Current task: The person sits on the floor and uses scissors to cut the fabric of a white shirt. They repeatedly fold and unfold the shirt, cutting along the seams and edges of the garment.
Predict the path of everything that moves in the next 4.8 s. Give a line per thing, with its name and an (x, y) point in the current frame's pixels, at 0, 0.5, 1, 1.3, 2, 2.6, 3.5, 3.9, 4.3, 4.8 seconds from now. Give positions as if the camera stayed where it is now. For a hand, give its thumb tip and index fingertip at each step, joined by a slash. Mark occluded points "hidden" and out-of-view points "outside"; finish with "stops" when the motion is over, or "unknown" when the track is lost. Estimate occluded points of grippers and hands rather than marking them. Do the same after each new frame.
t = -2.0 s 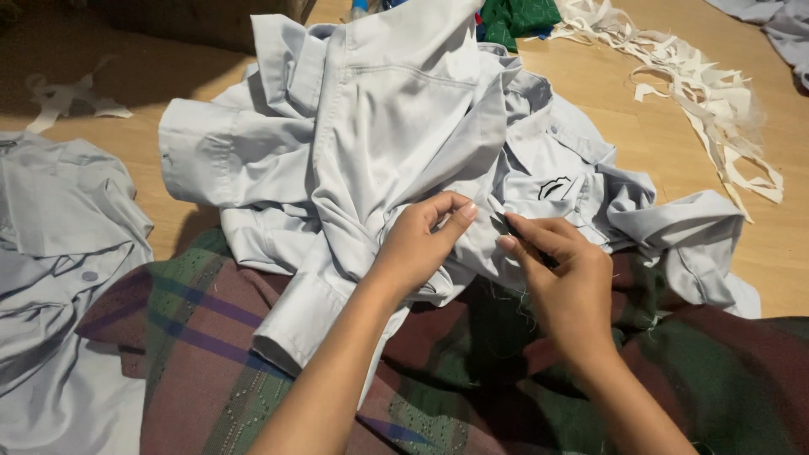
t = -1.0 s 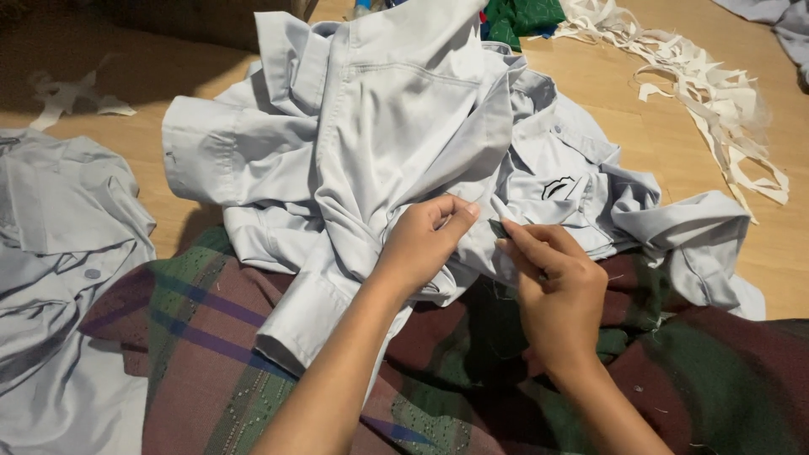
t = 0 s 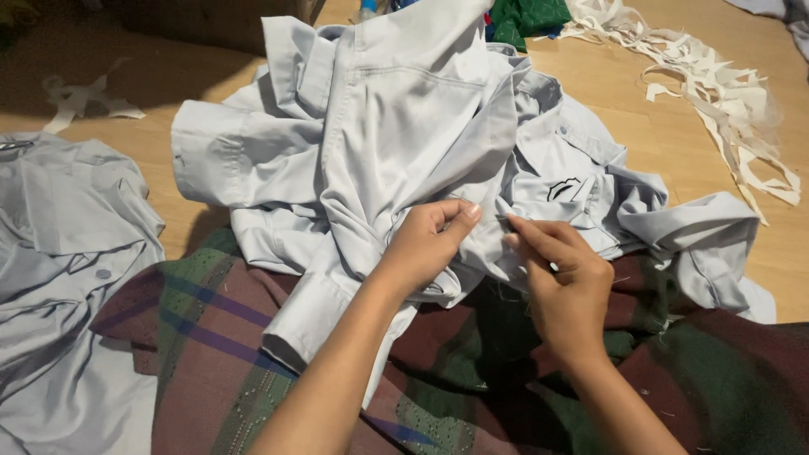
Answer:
white shirt with black lettering: (392, 179) (391, 179) (393, 183) (400, 179) (410, 187) (421, 197) (416, 202) (419, 205) (408, 189) (430, 202)
small black thread scissors: (518, 234) (527, 242) (567, 277) (588, 296) (630, 333) hidden hidden hidden hidden (611, 346)
left hand: (472, 213)/(484, 221) (478, 217)/(486, 226) (492, 230)/(489, 234) (504, 237)/(493, 220) (476, 239)/(483, 234) (607, 368)/(588, 378) (477, 265)/(486, 253) (496, 299)/(484, 299) (546, 150)/(483, 154) (459, 173)/(451, 149)
right hand: (504, 239)/(510, 216) (488, 233)/(497, 222) (552, 236)/(583, 194) (546, 238)/(539, 240) (697, 277)/(683, 287) (584, 272)/(571, 267) (559, 202)/(571, 180) (517, 200)/(537, 191) (535, 223)/(522, 243) (565, 352)/(592, 358)

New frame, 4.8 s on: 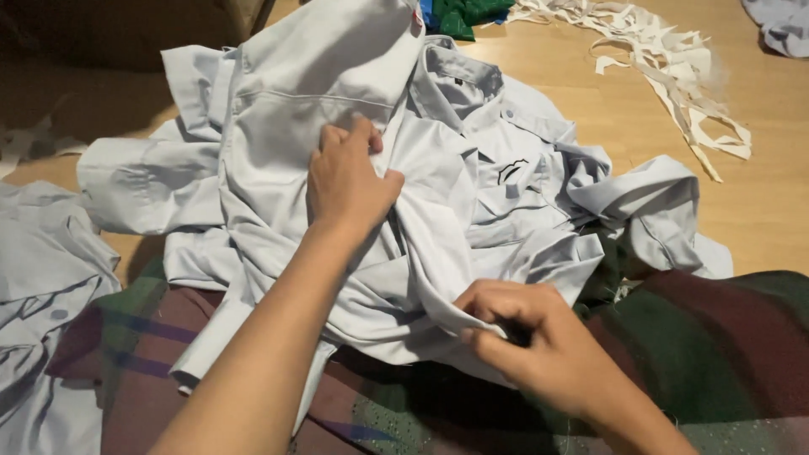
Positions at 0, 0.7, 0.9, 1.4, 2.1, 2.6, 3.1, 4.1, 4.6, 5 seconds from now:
white shirt with black lettering: (341, 209) (315, 210) (314, 212) (312, 210) (313, 209) (318, 205) (315, 213) (329, 219) stops
small black thread scissors: (516, 331) (461, 195) (466, 200) (460, 193) (489, 214) (482, 215) (495, 187) (522, 169) (431, 192) (431, 190)
left hand: (384, 174)/(372, 151) (384, 195)/(398, 174) (383, 195)/(400, 173) (386, 196)/(398, 173) (394, 200)/(409, 187) (450, 215)/(445, 213) (433, 185)/(433, 185) (413, 190)/(414, 182) (398, 179)/(404, 177) (402, 177)/(411, 177)
right hand: (473, 343)/(499, 346) (431, 204)/(438, 191) (443, 201)/(442, 195) (428, 204)/(433, 189) (470, 189)/(457, 203) (470, 207)/(477, 211) (478, 200)/(484, 163) (511, 181)/(515, 151) (445, 203)/(421, 192) (453, 195)/(432, 195)

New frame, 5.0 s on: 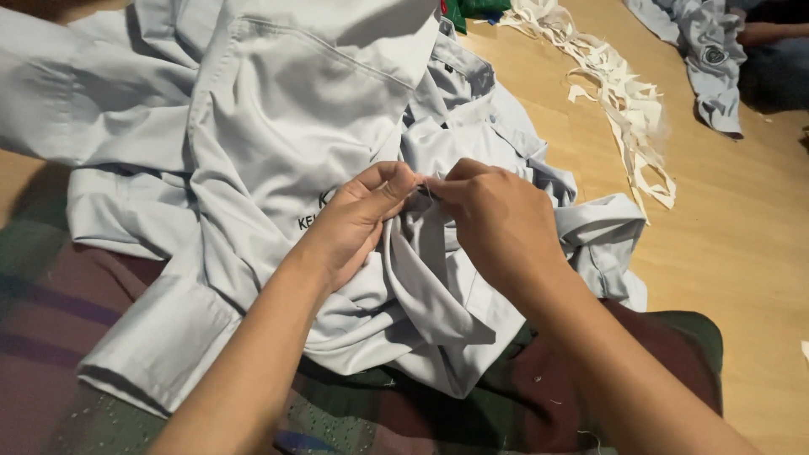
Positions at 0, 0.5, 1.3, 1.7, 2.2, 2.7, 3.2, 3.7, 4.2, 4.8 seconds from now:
small black thread scissors: (432, 191) (458, 202) (499, 219) (492, 207) (464, 183) (454, 191) (506, 208) (503, 214) (507, 221) (464, 235)
left hand: (408, 170)/(414, 171) (412, 181)/(418, 168) (453, 200)/(453, 198) (435, 176)/(436, 187) (425, 172)/(433, 182) (434, 177)/(438, 186) (402, 148)/(409, 186) (470, 190)/(464, 189) (409, 155)/(411, 156) (412, 146)/(400, 158)
right hand: (457, 202)/(430, 196) (484, 166)/(498, 155) (473, 196)/(473, 205) (470, 192)/(466, 201) (471, 202)/(462, 184) (464, 199)/(450, 194) (471, 198)/(479, 216) (472, 197)/(473, 206) (484, 212)/(479, 215) (446, 239)/(437, 199)

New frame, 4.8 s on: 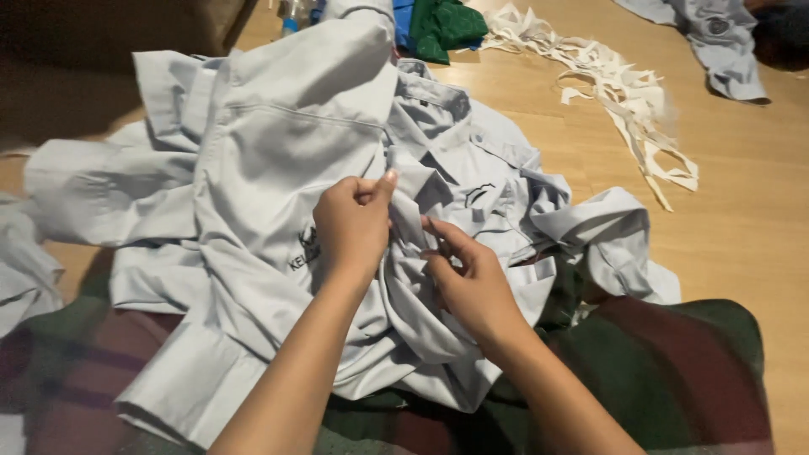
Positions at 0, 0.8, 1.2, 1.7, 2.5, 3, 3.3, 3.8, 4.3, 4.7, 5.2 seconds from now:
white shirt with black lettering: (303, 234) (314, 227) (295, 231) (289, 224) (269, 222) (275, 214) (272, 216) (279, 223) (289, 230) (288, 235) (273, 230)
small black thread scissors: (449, 253) (484, 254) (439, 232) (466, 214) (456, 216) (451, 216) (466, 237) (464, 234) (463, 232) (462, 230) (462, 240)
left hand: (388, 182)/(383, 194) (372, 232)/(376, 165) (354, 225)/(365, 164) (361, 211)/(363, 202) (351, 191)/(358, 203) (338, 181)/(351, 190) (328, 167)/(341, 178) (406, 168)/(371, 139) (273, 206)/(310, 164) (288, 217)/(326, 185) (419, 203)/(438, 183)
right hand: (431, 260)/(419, 224) (463, 267)/(460, 250) (408, 239)/(421, 231) (437, 208)/(446, 197) (362, 199)/(368, 196) (418, 215)/(439, 205) (448, 224)/(448, 231) (384, 287)/(350, 250) (416, 250)/(415, 249) (450, 234)/(449, 193) (445, 252)/(460, 226)

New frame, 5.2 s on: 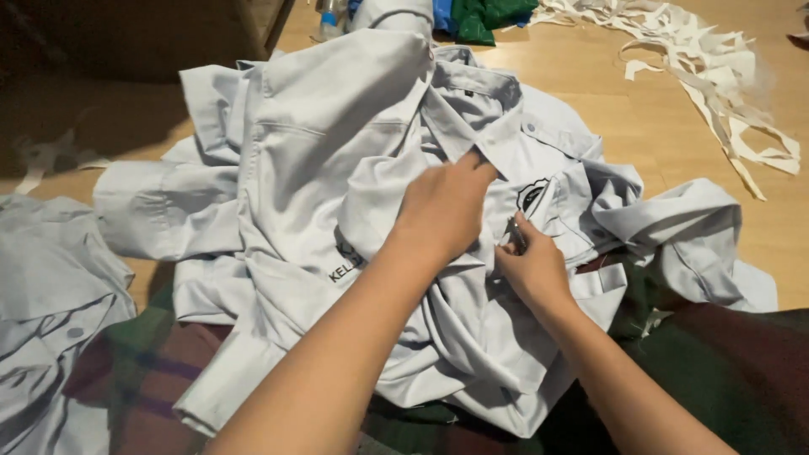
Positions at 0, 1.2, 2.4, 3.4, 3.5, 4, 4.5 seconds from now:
white shirt with black lettering: (322, 234) (339, 220) (336, 222) (337, 228) (340, 228) (348, 215) (342, 209)
small black thread scissors: (516, 236) (538, 227) (517, 242) (507, 240) (508, 240) (514, 253) (518, 261)
left hand: (468, 200)/(488, 177) (476, 241)/(472, 253) (498, 225)/(490, 230) (498, 219)/(491, 226) (500, 213)/(493, 218) (480, 212)/(489, 192) (477, 207)/(481, 196)
right hand: (497, 250)/(514, 221) (508, 248)/(516, 235) (510, 242)/(521, 228) (504, 241)/(501, 225) (506, 242)/(504, 228) (505, 256)/(510, 238) (506, 264)/(510, 247)

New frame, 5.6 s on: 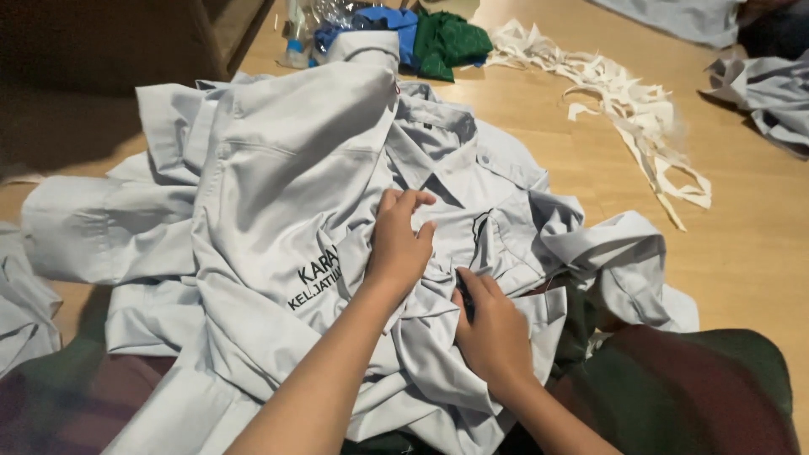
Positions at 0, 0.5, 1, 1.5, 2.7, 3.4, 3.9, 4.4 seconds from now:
white shirt with black lettering: (291, 246) (281, 237) (271, 226) (262, 217) (252, 252) (264, 242) (286, 258) (275, 256)
left hand: (427, 230)/(433, 205) (437, 199)/(448, 156) (426, 148)/(427, 133) (429, 163)/(434, 142) (355, 174)/(352, 159) (350, 131)/(350, 130) (371, 172)/(384, 179) (381, 196)/(383, 185)

